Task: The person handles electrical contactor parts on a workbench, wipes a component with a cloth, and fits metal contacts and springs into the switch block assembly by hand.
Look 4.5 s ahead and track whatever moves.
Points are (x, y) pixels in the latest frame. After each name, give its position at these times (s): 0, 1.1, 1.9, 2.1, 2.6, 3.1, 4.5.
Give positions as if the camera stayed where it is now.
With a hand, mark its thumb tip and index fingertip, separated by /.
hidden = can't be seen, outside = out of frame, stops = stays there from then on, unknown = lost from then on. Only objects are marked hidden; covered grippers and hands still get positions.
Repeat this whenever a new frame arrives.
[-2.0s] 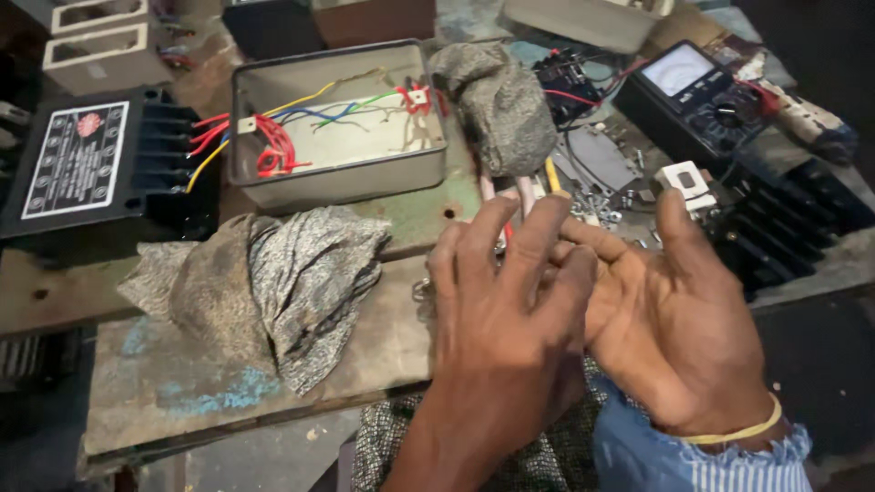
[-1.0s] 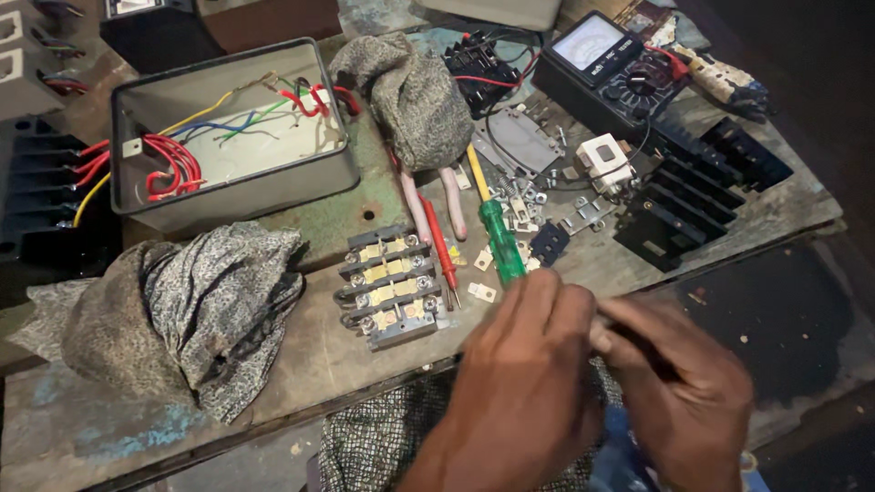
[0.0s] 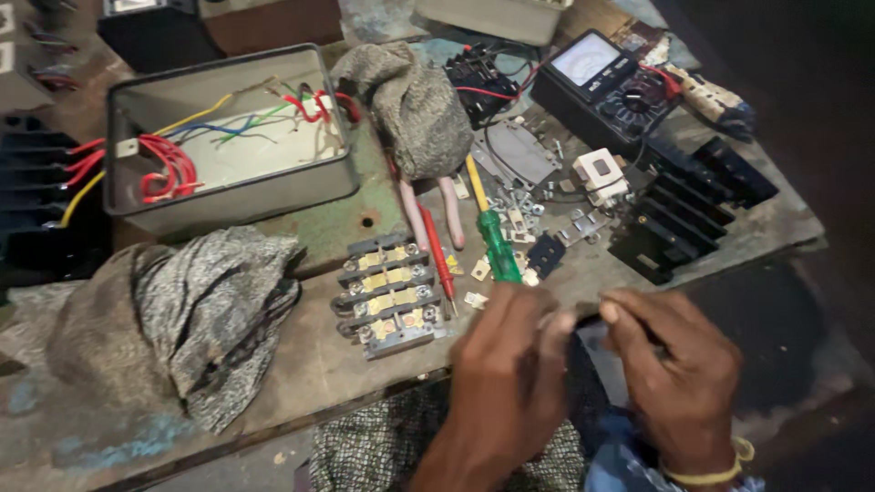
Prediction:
grey metal mounting plate: (518, 150) (518, 150) (518, 150) (518, 150) (518, 150) (507, 137) (567, 82)
left hand: (562, 321)/(555, 317) (530, 335)/(540, 263) (568, 337)/(584, 295) (570, 341)/(583, 293) (576, 338)/(579, 284) (577, 336)/(573, 270) (583, 339)/(576, 264)
right hand: (609, 312)/(608, 291) (601, 278)/(609, 240) (533, 185)/(522, 160) (528, 185)/(519, 157) (520, 184)/(507, 138) (500, 166)/(513, 127) (575, 74)/(593, 42)

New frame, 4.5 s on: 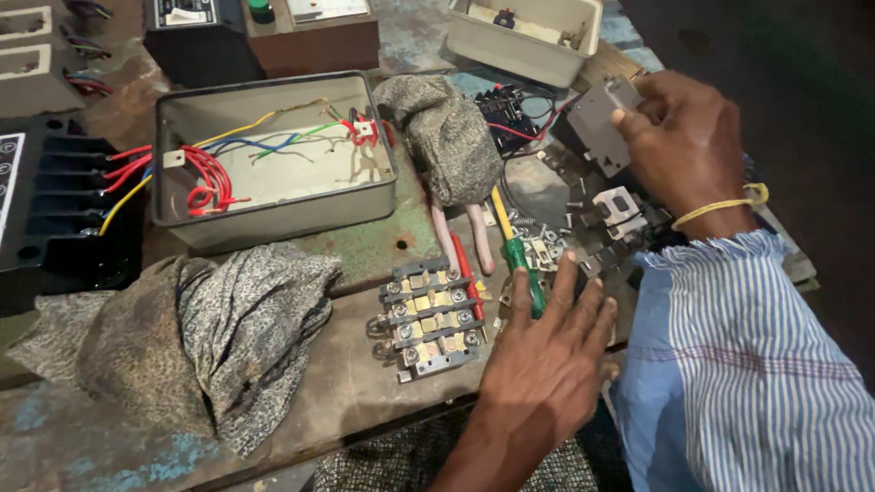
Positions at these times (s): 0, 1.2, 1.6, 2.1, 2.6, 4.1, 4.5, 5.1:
grey metal mounting plate: (604, 124) (587, 146) stops
small brass contact piece: hidden hidden hidden hidden hidden (545, 388) (503, 390) (455, 330)
left hand: (617, 370)/(610, 296) (605, 370)/(598, 314) (613, 369)/(599, 308) (611, 367)/(599, 310) (610, 368)/(597, 310) (536, 390)/(545, 400) (489, 402)/(492, 397) (399, 387)/(400, 351)
right hand: (616, 119)/(633, 92) (559, 249)/(569, 205) (563, 228)/(579, 196) (562, 253)/(552, 238) (554, 259)/(552, 241) (552, 403)/(559, 384) (509, 396)/(520, 372) (469, 324)/(471, 306)

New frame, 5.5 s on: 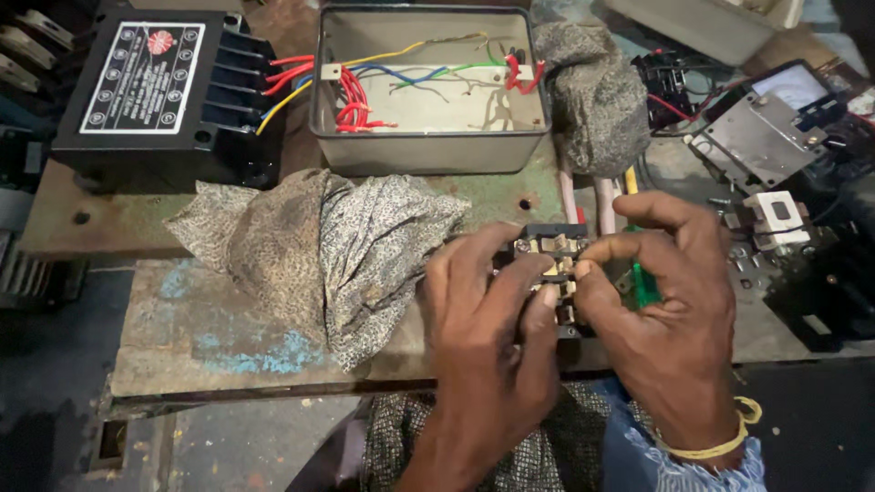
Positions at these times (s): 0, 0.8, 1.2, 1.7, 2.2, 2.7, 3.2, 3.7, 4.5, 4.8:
left hand: (543, 296)/(542, 255) (540, 296)/(549, 256) (541, 297)/(552, 258) (544, 298)/(552, 253) (548, 299)/(553, 257) (551, 300)/(548, 257) (559, 302)/(554, 262) (560, 301)/(553, 257) (672, 404)/(679, 368) (751, 437)/(779, 387)
right hand: (586, 277)/(596, 252) (585, 271)/(591, 241) (576, 276)/(580, 250) (578, 278)/(585, 247) (578, 273)/(580, 251) (596, 290)/(587, 255) (596, 302)/(580, 261) (604, 308)/(583, 263) (770, 332)/(778, 300) (736, 321)/(749, 299)

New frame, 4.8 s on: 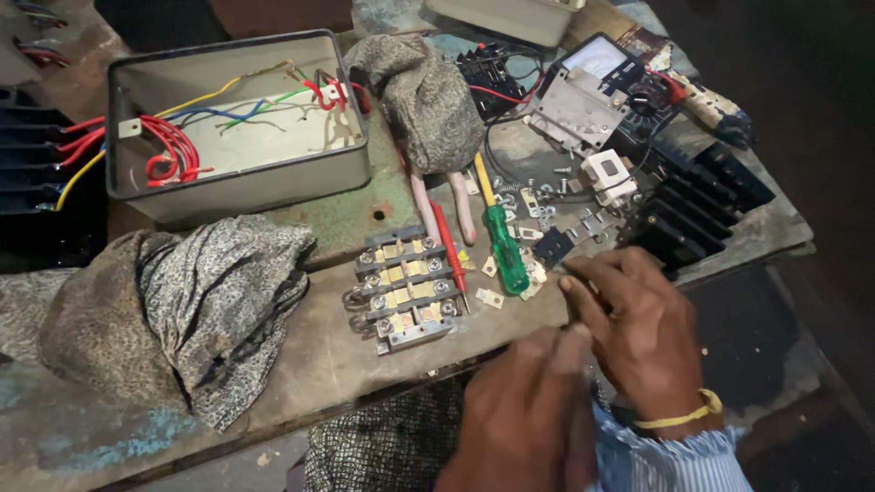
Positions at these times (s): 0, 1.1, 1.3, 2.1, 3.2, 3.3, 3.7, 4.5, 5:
small coil spring: hidden (590, 296) (595, 279) hidden (604, 328) (596, 329) (593, 335) (577, 340) (588, 335)
left hand: (575, 388)/(579, 338) (573, 286)/(579, 295) (559, 287)/(566, 287) (566, 297)/(581, 285) (563, 335)/(598, 323) (555, 339)/(587, 321) (569, 342)/(588, 331) (577, 351)/(574, 331) (569, 346)/(583, 329)
right hand: (567, 284)/(573, 261) (605, 310)/(603, 292) (600, 275)/(606, 258) (608, 308)/(575, 298) (624, 331)/(596, 326) (630, 329)/(600, 325) (627, 330)/(604, 329) (602, 347)/(590, 324) (613, 339)/(587, 323)

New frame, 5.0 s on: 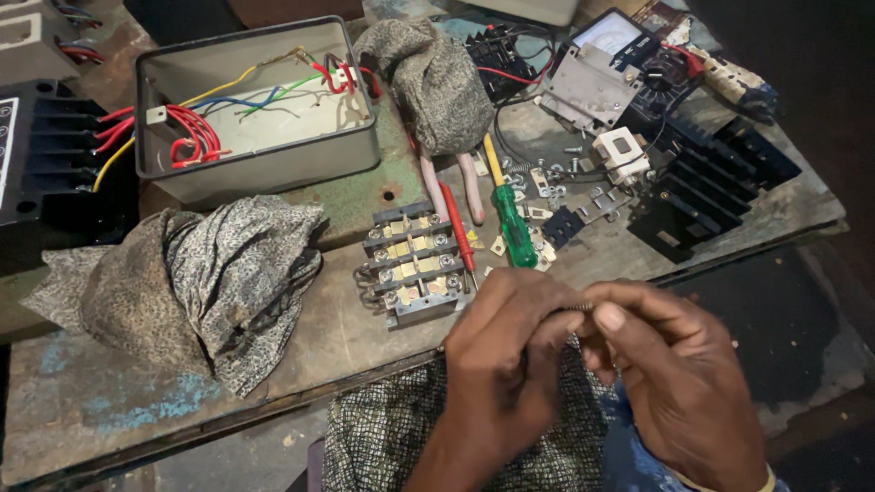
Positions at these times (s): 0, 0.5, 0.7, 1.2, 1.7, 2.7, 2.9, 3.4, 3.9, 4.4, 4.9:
small coil spring: (584, 306) (586, 315) (598, 314) (586, 311) (598, 312) (599, 314) (596, 317) (589, 313) (598, 309) (493, 275) (389, 242)
left hand: (560, 313)/(572, 294) (555, 323)/(579, 305) (561, 330)/(583, 313) (567, 320)/(577, 302) (576, 324)/(596, 301) (564, 320)/(590, 317) (565, 322)/(586, 324) (567, 315)/(582, 311) (573, 325)/(581, 310) (527, 353)/(536, 309) (356, 291)/(341, 259)
right hand: (613, 312)/(588, 298) (621, 317)/(595, 310) (629, 317)/(602, 307) (630, 312)/(605, 305) (621, 308)/(585, 309) (638, 319)/(613, 311) (634, 317)/(612, 309) (627, 311)/(609, 305) (639, 308)/(600, 305) (597, 321)/(577, 306) (407, 254)/(401, 225)

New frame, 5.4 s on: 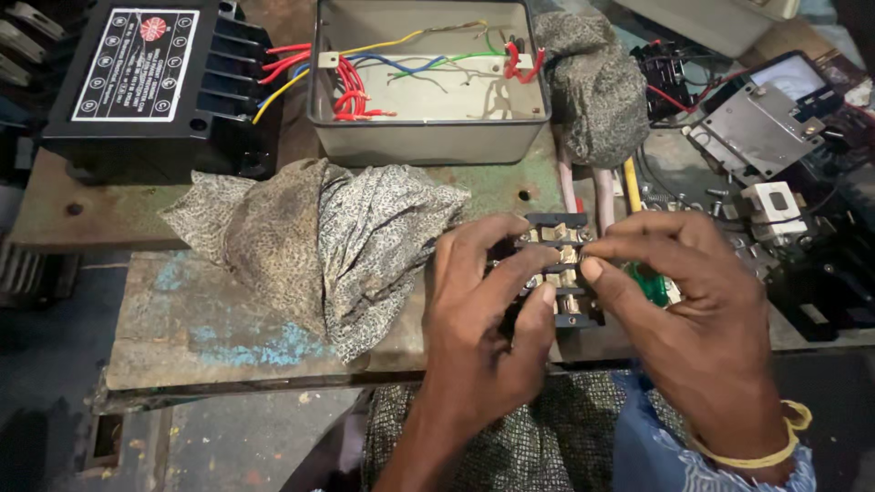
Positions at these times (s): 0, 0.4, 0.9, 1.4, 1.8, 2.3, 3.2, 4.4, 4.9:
right hand: (595, 273)/(595, 243) (597, 273)/(592, 235) (597, 280)/(592, 239) (594, 269)/(580, 243) (583, 259)/(586, 234) (582, 251)/(567, 203) (607, 242)/(600, 224) (559, 249)/(595, 252) (561, 248)/(590, 245)

